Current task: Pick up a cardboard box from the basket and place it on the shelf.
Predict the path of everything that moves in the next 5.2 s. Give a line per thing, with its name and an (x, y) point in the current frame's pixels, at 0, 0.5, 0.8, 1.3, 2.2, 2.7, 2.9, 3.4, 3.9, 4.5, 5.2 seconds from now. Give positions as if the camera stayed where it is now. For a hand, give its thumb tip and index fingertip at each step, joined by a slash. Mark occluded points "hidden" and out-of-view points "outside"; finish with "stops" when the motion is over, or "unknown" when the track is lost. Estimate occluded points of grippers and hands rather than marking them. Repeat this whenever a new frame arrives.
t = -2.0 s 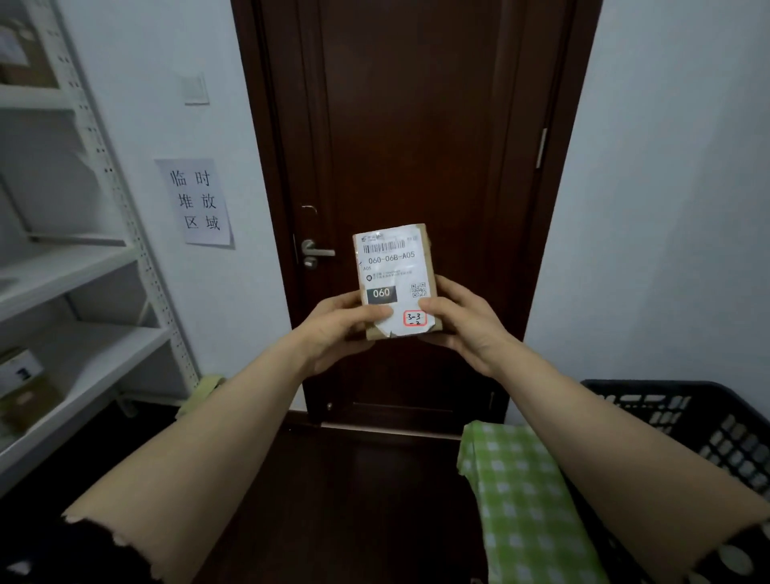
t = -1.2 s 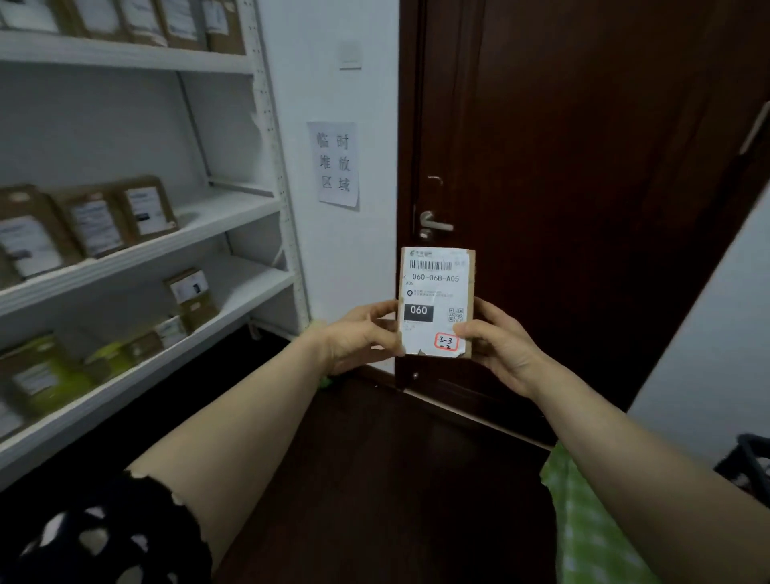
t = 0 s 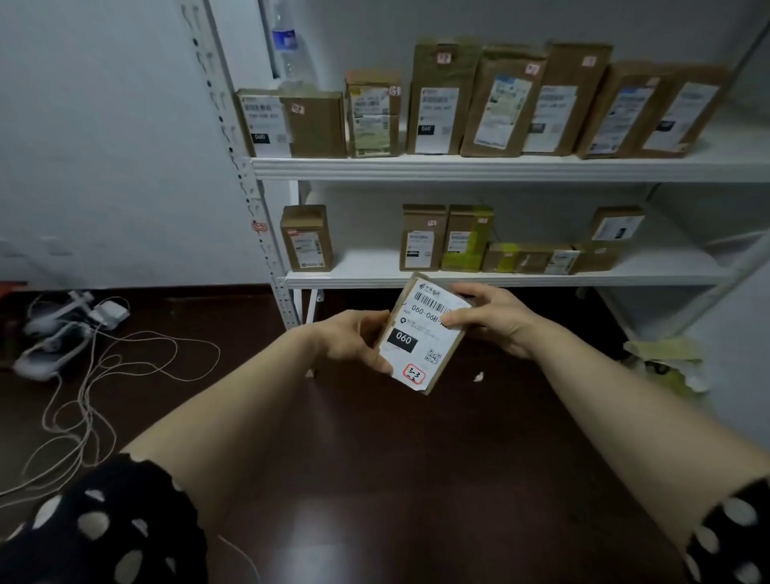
small cardboard box with white 060 label: (422, 334) (390, 264) (371, 251) (348, 247) (342, 249) stops
tall flat cardboard box with 010 label: (422, 237) (422, 237) (422, 237) (422, 237) (422, 237) (422, 237) (422, 237) (422, 237) (422, 237) (422, 237) (406, 242)
left hand: (389, 378)/(405, 327) (349, 290)/(345, 266) (328, 266)/(325, 252) (304, 238)/(300, 205) (305, 239)/(306, 212) (306, 240)/(303, 211) (317, 242)/(313, 212) (371, 275)/(369, 255) (382, 288)/(384, 270) (410, 278)/(399, 256) (394, 273)/(392, 261)
right hand: (441, 326)/(445, 293) (394, 263)/(403, 233) (375, 249)/(381, 219) (350, 246)/(357, 220) (346, 252)/(346, 219) (343, 253)/(349, 213) (345, 252)/(360, 213) (394, 280)/(399, 262) (409, 287)/(405, 273) (428, 284)/(425, 271) (409, 267)/(425, 254)

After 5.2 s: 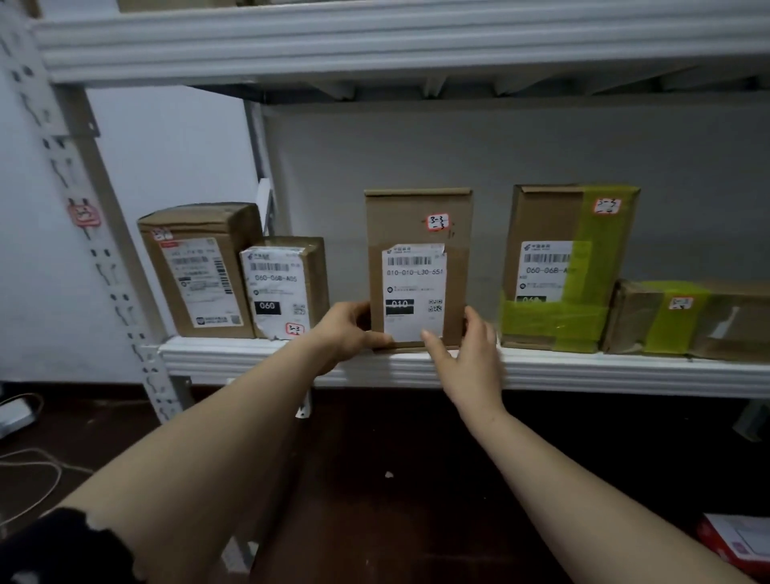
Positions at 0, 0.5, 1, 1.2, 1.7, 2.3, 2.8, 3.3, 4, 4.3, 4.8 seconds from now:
tall flat cardboard box with 010 label: (417, 269) (380, 270) (359, 266) (357, 265) stops
tall cardboard box with yellow tape on side and bottom: (565, 269) (565, 269) (565, 269) (565, 269) (565, 269) (553, 269) (514, 275) (484, 272) (453, 267) (450, 266) (442, 252)
left hand: (390, 342)/(390, 318) (322, 250)/(294, 192) (323, 224)/(323, 168) (315, 224)/(319, 169) (316, 235)/(320, 164) (547, 280)/(498, 231) (496, 281)/(489, 264) (451, 209)/(463, 149) (392, 196)/(422, 182) (394, 200)/(423, 184) (557, 240)/(589, 211)
right hand: (426, 328)/(465, 302) (382, 332)/(441, 293) (367, 326)/(399, 302) (365, 327)/(397, 302) (363, 328)/(410, 294) (597, 316)/(618, 278) (525, 317)/(583, 278) (477, 327)/(518, 297) (448, 320)/(500, 287) (442, 318)/(497, 286) (581, 330)/(626, 292)

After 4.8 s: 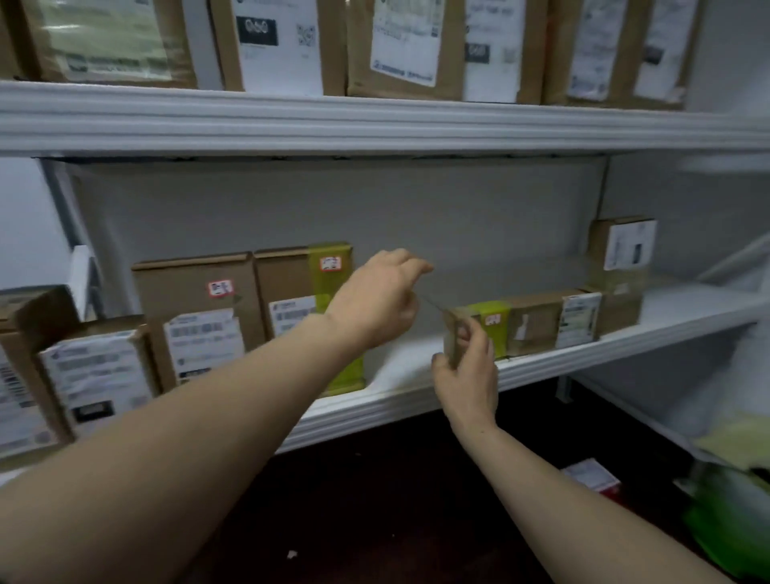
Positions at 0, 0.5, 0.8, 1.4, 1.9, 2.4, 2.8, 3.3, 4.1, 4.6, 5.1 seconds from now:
long cardboard box with yellow tape stripe: (529, 325) (512, 325) (512, 327) (461, 335) (460, 337) (514, 330) (514, 330) (514, 330) (514, 330) (514, 330) (480, 338)
tall cardboard box with sideways 060 label: (621, 273) (621, 273) (621, 273) (621, 273) (621, 273) (621, 273) (619, 275) (604, 279) (562, 283) stops
left hand: (404, 288)/(423, 260) (481, 322)/(484, 309) (473, 316)/(478, 299) (433, 337)/(413, 331) (414, 328)/(393, 325) (554, 286)/(522, 248) (615, 284)/(579, 272) (598, 288)/(592, 276) (556, 295)/(546, 281) (528, 316)/(505, 267) (470, 340)/(479, 288)
right hand: (438, 356)/(463, 318) (611, 325)/(632, 314) (597, 324)/(615, 316) (513, 330)/(536, 322) (500, 336)/(528, 320) (603, 318)/(618, 302) (637, 316)/(674, 291) (603, 322)/(618, 306) (556, 326)/(582, 307) (548, 335)/(606, 295) (535, 338)/(606, 296)

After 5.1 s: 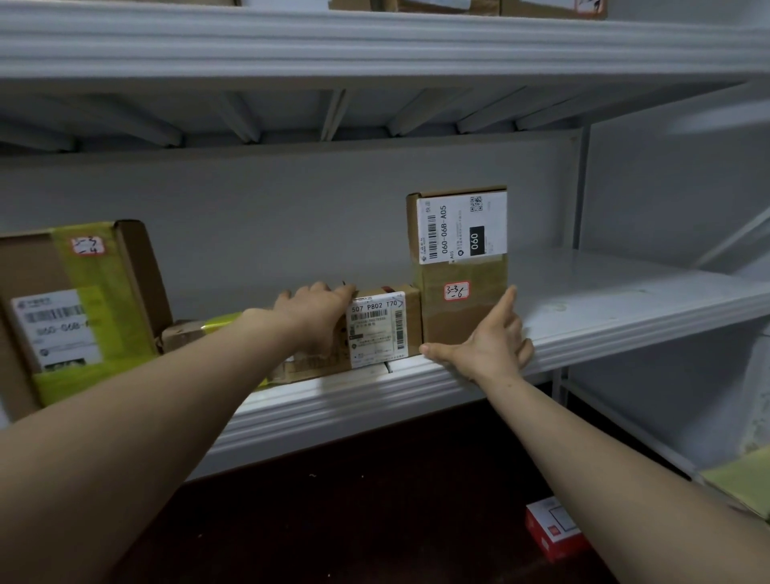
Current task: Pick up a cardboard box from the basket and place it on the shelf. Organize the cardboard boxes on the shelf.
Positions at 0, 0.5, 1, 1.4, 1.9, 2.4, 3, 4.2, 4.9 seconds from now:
left hand: (329, 347)/(352, 280) (331, 345)/(355, 285) (483, 361)/(514, 301) (543, 370)/(563, 307) (579, 145)/(612, 100) outside outside outside outside
right hand: (420, 343)/(518, 284) (419, 343)/(516, 288) (519, 337)/(581, 312) (618, 305)/(645, 303) (671, 61)/(677, 64) outside outside outside outside

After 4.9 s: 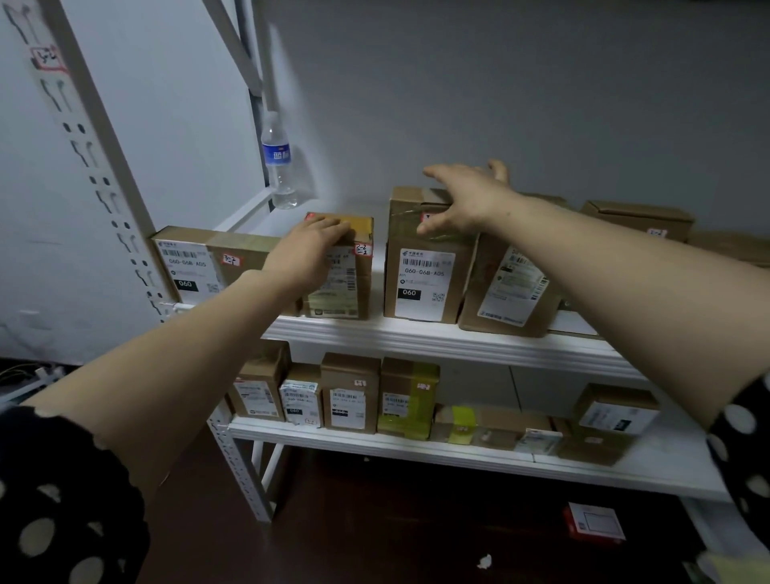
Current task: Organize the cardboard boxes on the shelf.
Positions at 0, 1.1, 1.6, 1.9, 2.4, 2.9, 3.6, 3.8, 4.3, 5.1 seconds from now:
left hand: (329, 253)/(348, 214) (507, 231)/(524, 186) (619, 249)/(646, 212) (698, 263)/(722, 230) (738, 273)/(750, 258) (742, 277)/(755, 261) outside outside outside outside
right hand: (413, 224)/(424, 166) (702, 207)/(674, 180) outside outside outside outside outside outside outside outside

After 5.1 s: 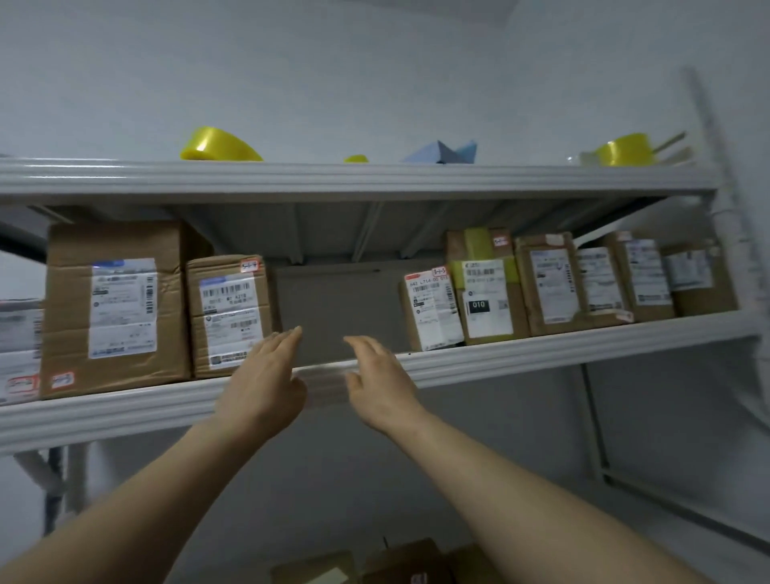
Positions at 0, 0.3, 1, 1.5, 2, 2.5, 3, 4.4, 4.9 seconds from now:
small box covered by white and red label: (432, 309) (432, 309) (435, 309) (442, 307) (441, 305) (368, 313) (321, 320) (336, 313) (336, 313)
cardboard box with yellow tape cross: (486, 287) (486, 287) (486, 287) (486, 287) (486, 287) (486, 287) (486, 287) (473, 287) (429, 289)
left hand: (298, 372)/(296, 316) (365, 334)/(352, 295) (448, 324)/(406, 314) (459, 320)/(437, 318) (462, 313)/(438, 318) (374, 313)/(342, 286) (318, 307)/(322, 267) (468, 302)/(461, 299) (406, 274)/(386, 220)
right hand: (351, 368)/(345, 331) (419, 345)/(408, 318) (488, 311)/(477, 288) (467, 312)/(459, 287) (457, 313)/(454, 290) (362, 348)/(361, 324) (312, 352)/(315, 334) (506, 289)/(513, 261) (440, 323)/(448, 307)

